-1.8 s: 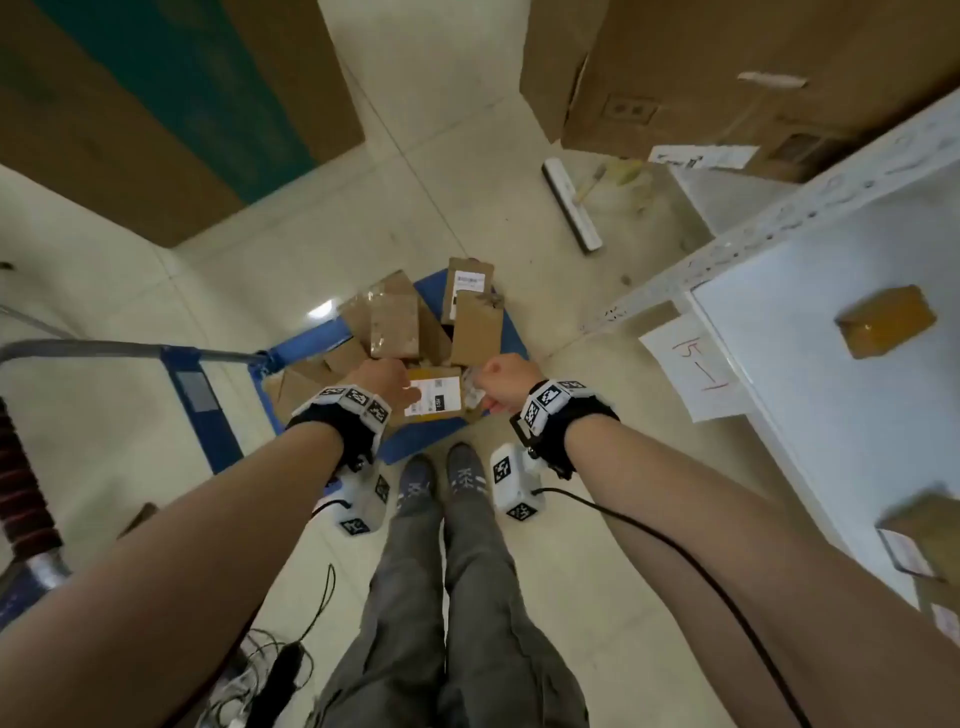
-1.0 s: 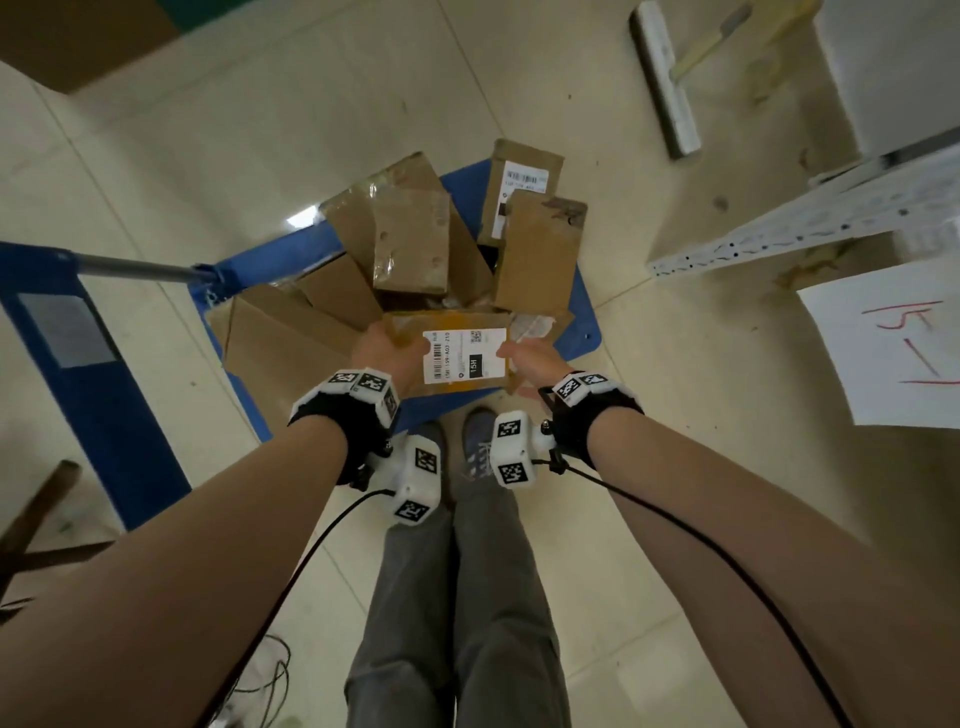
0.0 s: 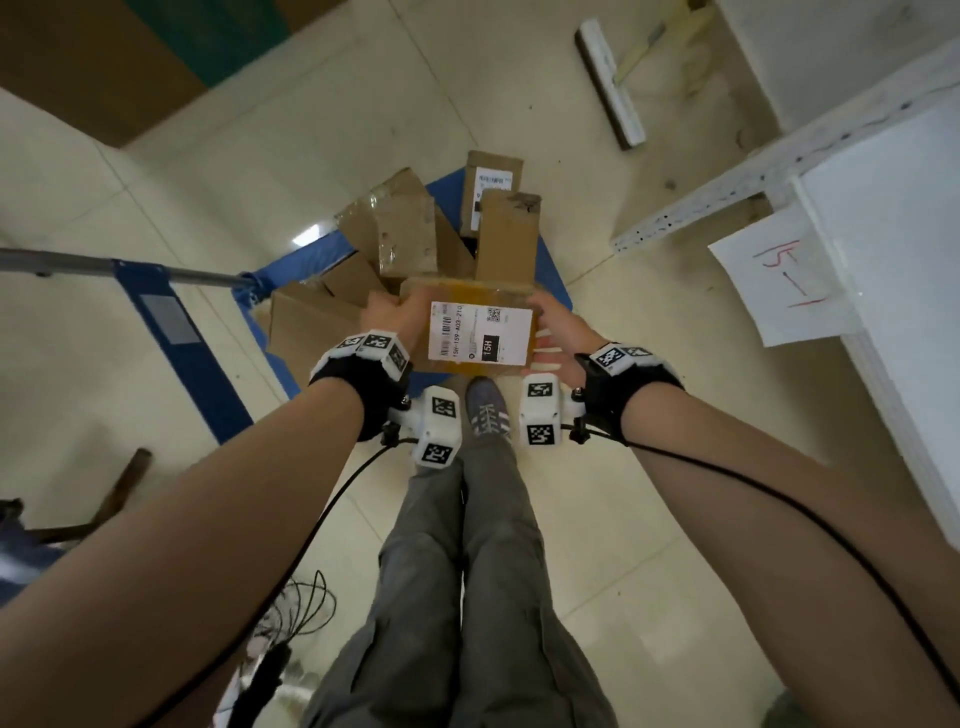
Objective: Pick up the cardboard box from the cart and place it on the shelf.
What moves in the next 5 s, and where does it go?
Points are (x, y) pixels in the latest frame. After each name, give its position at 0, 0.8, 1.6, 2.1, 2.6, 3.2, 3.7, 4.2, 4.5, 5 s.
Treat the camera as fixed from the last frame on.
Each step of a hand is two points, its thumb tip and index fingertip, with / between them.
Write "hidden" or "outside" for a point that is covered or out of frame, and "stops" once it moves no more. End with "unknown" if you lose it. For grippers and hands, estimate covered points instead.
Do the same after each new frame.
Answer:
yellow-taped cardboard box: (471, 327) (774, 387) outside hidden outside outside hidden outside outside outside
left hand: (426, 277)/(407, 306) (832, 224)/(662, 277) unknown
right hand: (520, 299)/(516, 324) outside/(948, 492) unknown

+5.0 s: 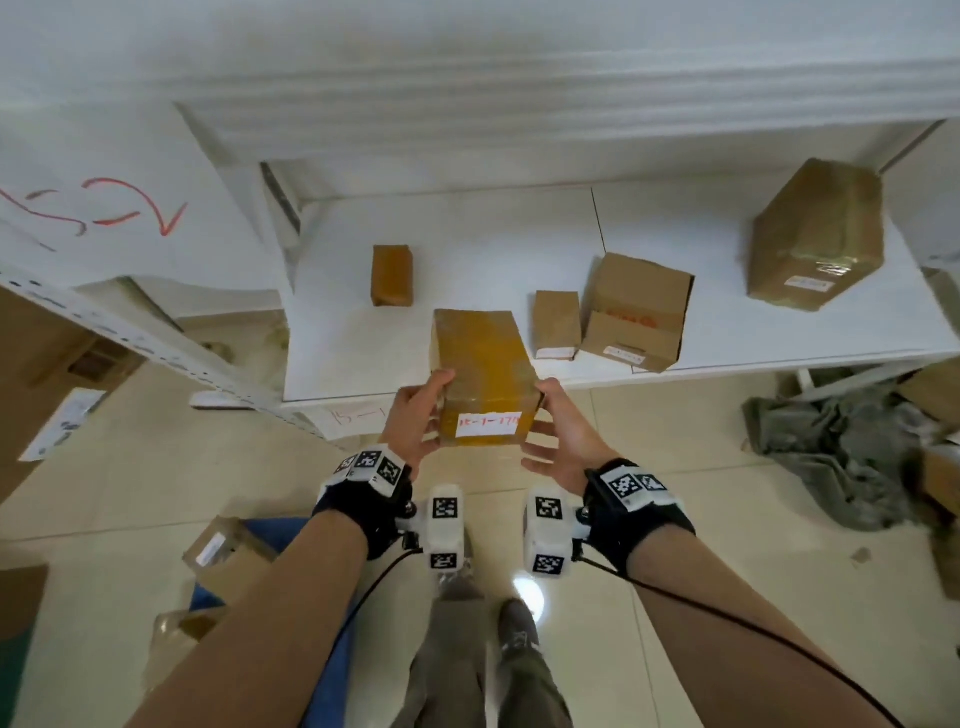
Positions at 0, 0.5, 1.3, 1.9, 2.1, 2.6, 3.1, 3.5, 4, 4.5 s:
yellow-taped cardboard box: (485, 375) (470, 329) (457, 276) (463, 286) stops
small narrow cardboard box: (557, 324) (557, 324) (552, 319) (578, 303) (600, 291) (622, 276) stops
cardboard box with red-printed tape: (638, 312) (638, 312) (638, 312) (650, 302) (669, 287) (691, 265) stops
left hand: (457, 367)/(444, 387) (453, 339)/(451, 350) (476, 297)/(469, 302) (586, 324)/(578, 306) (614, 311)/(601, 292) (618, 292)/(592, 277) (505, 401)/(510, 406) (393, 501)/(401, 506) (272, 589)/(268, 600) (250, 594)/(227, 607)
right hand: (537, 378)/(513, 402) (499, 344)/(496, 350) (552, 312)/(541, 311) (644, 338)/(654, 325) (663, 322)/(679, 310) (660, 305)/(669, 289) (515, 385)/(512, 380) (414, 472)/(411, 473) (322, 549)/(319, 547) (261, 579)/(279, 553)

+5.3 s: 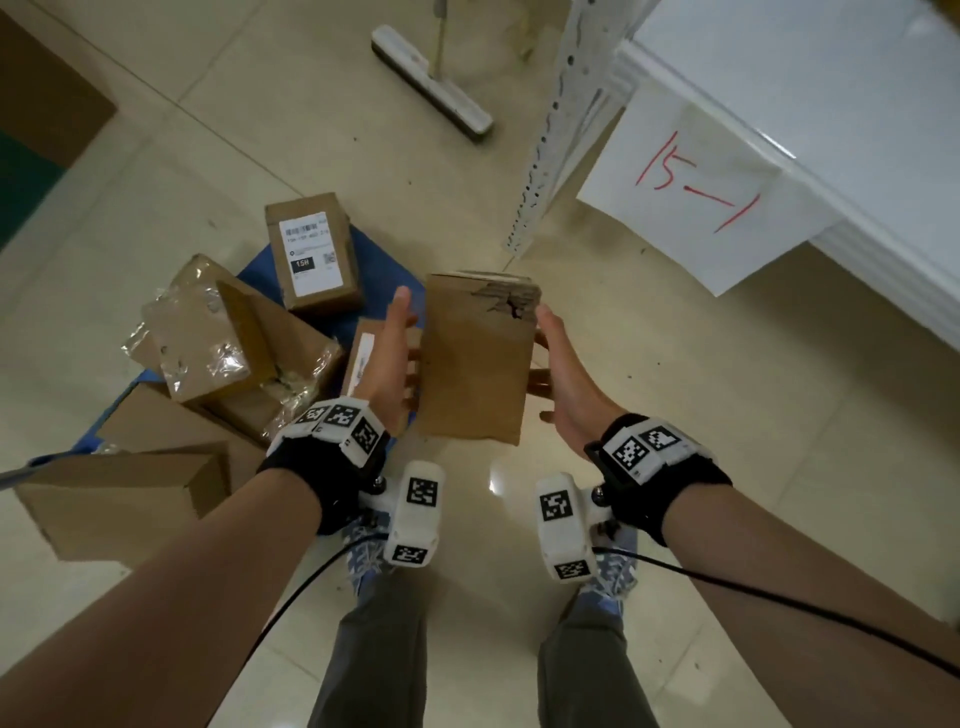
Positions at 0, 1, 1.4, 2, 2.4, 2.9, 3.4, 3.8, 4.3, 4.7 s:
brown box with black scribble: (475, 357) (627, 493) (661, 494) hidden hidden hidden hidden hidden hidden hidden
left hand: (411, 291)/(442, 327) (621, 402)/(614, 423) (648, 427)/(628, 432) unknown
right hand: (543, 301)/(524, 323) (676, 452)/(645, 456) (710, 459)/(685, 467) unknown

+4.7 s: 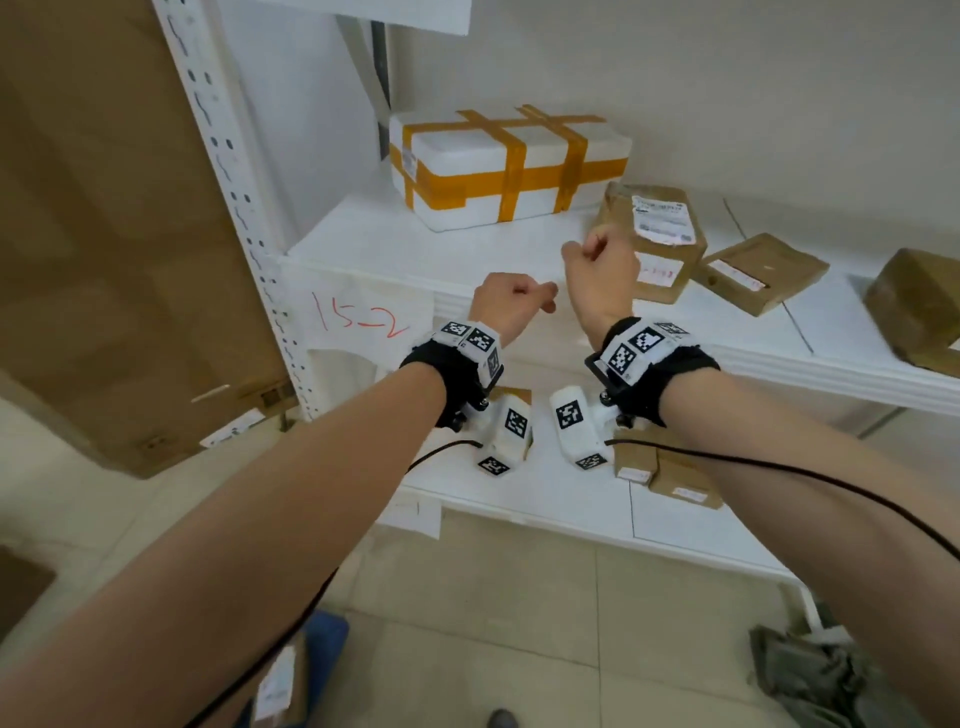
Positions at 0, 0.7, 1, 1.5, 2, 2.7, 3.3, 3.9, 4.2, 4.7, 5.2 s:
brown mailer box with shipping label: outside outside outside outside outside outside outside (312, 691) (345, 696) (381, 708) (367, 660)
left hand: (550, 290)/(554, 312) (293, 541)/(287, 567) (222, 644)/(220, 655) outside outside outside outside (260, 715)/(258, 722) (298, 713)/(285, 684) outside/(342, 681) (298, 659)/(321, 661)
right hand: (572, 250)/(584, 253) (310, 516)/(326, 522) (272, 597)/(283, 618) (222, 711)/(220, 722) outside outside outside (308, 708)/(319, 711) (381, 670)/(376, 703) (392, 661)/(391, 689) (366, 691)/(371, 642)

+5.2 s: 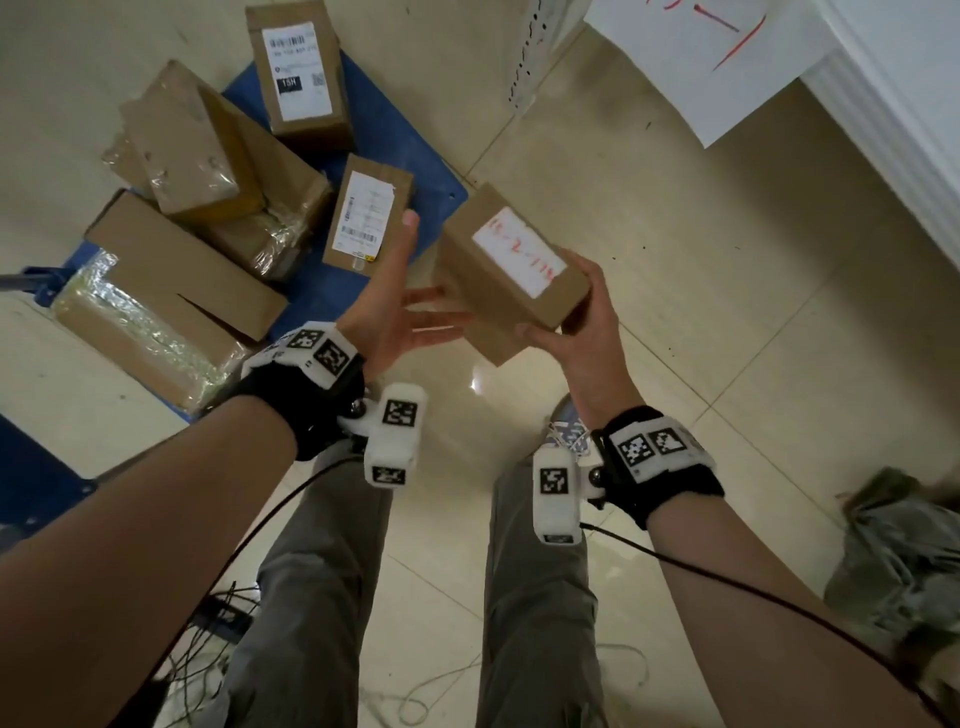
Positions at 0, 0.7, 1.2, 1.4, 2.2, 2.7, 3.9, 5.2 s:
brown mailer box with shipping label: (507, 273) (576, 305) outside hidden hidden hidden hidden hidden
left hand: (421, 217)/(456, 243) (528, 266)/(527, 275) outside/(938, 180) unknown
right hand: (518, 334)/(550, 264) (586, 350)/(621, 261) outside unknown

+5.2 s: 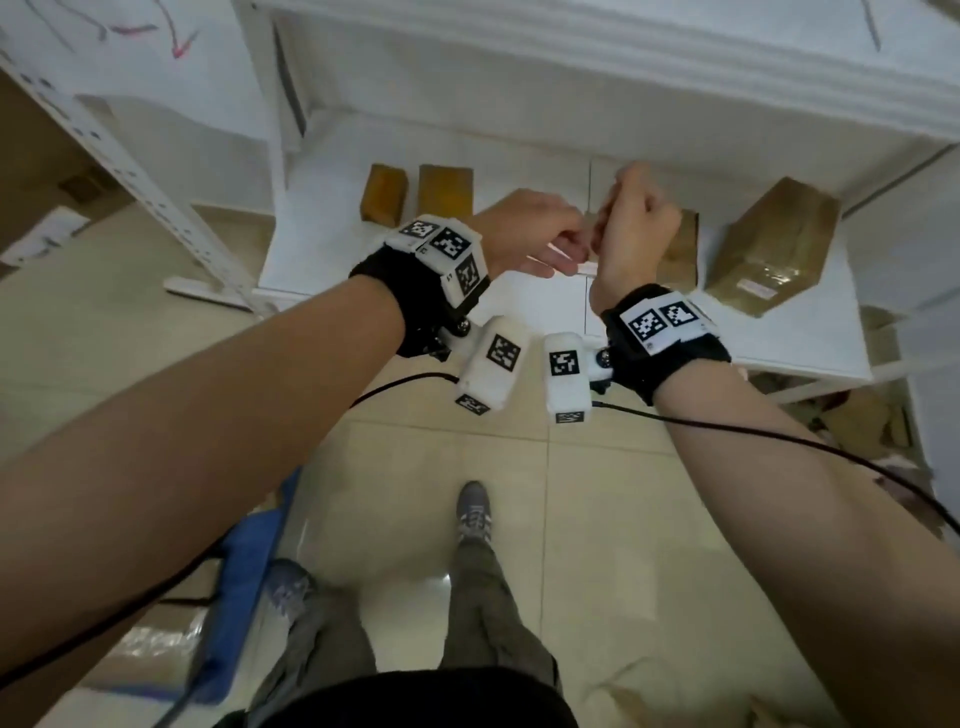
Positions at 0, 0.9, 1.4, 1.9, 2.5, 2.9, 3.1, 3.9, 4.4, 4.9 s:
small box with clear and yellow tape: (119, 514) (119, 514) (119, 514) (115, 518) (134, 524) (180, 508) (213, 489) (320, 461) (351, 460) (373, 450)
left hand: (586, 228)/(589, 236) (207, 474)/(211, 479) (173, 543)/(179, 547) (110, 544)/(117, 544) (114, 526)/(120, 534) (149, 518)/(166, 528) (169, 505)/(196, 509) (268, 473)/(288, 482) (318, 455)/(331, 470) (336, 447)/(346, 463)
right hand: (617, 183)/(613, 208) (285, 426)/(276, 441) (225, 493)/(218, 506) (156, 515)/(146, 520) (142, 523)/(140, 532) (187, 498)/(184, 502) (214, 480)/(216, 488) (322, 463)/(343, 454) (347, 485)/(367, 439) (368, 464)/(400, 430)

